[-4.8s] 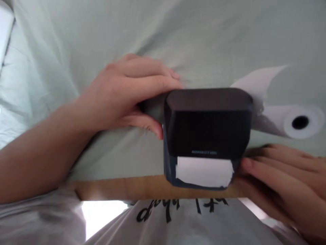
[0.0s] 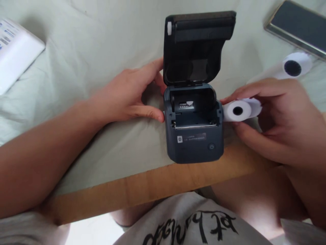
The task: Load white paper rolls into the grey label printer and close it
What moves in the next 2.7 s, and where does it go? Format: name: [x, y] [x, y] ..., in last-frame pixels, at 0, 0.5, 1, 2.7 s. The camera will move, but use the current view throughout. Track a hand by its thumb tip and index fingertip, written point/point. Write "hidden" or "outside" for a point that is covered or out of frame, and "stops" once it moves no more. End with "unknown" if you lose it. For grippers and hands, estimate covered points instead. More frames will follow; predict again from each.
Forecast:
grey label printer: [194, 118] [194, 119] [193, 119] [199, 125]
thick white paper roll with narrow core: [238, 111] hidden hidden [208, 138]
left hand: [171, 117]/[174, 68] [178, 114]/[180, 60] [167, 124]/[177, 60] [171, 115]/[177, 90]

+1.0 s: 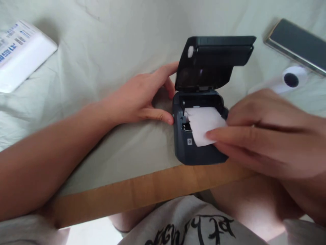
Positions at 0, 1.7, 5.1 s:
grey label printer: [201, 122] [206, 129] [199, 122]
thin white paper roll with wide core: [279, 82] [279, 82] [232, 102]
left hand: [180, 126]/[185, 67] [185, 118]/[183, 94] [178, 119]/[184, 62]

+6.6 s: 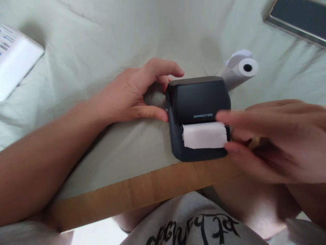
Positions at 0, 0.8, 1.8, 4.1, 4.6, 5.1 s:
left hand: [173, 119]/[179, 75] [169, 123]/[173, 76] [148, 66]/[139, 83] unknown
right hand: [203, 146]/[193, 127] [233, 119]/[196, 103] [222, 124]/[210, 93] [223, 130]/[210, 98] [224, 127]/[214, 96] [224, 122]/[211, 94]

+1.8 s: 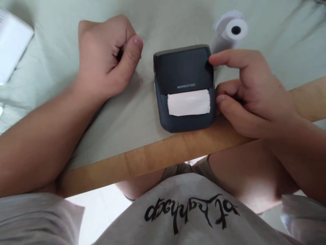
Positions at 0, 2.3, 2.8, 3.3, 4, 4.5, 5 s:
grey label printer: [185, 88] [185, 88] [185, 88] [185, 88] [185, 88] [184, 91] [189, 119]
thin white paper roll with wide core: [189, 102] [189, 102] [189, 102] [189, 102] [189, 102] [189, 102] [192, 131]
right hand: [211, 100]/[196, 65] [211, 105]/[196, 69] [213, 102]/[199, 67] [213, 98]/[198, 67] [208, 98]/[191, 62] [208, 105]/[191, 62] [215, 127]/[190, 92]

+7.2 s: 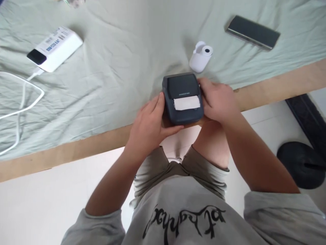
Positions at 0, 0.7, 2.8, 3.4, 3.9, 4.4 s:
grey label printer: [183, 99] [176, 108] [169, 108] stops
thin white paper roll with wide core: [186, 103] [180, 113] [212, 79] [197, 80] stops
thick white paper roll with narrow core: [201, 58] [201, 58] [201, 58] [201, 58] [211, 53] [223, 114]
left hand: [179, 127]/[169, 93] [170, 135]/[161, 99] [166, 136]/[153, 99] stops
right hand: [198, 97]/[191, 87] [192, 107]/[191, 102] [192, 87]/[203, 85] [208, 67]/[216, 44] [211, 65]/[212, 40] [201, 125]/[218, 109]

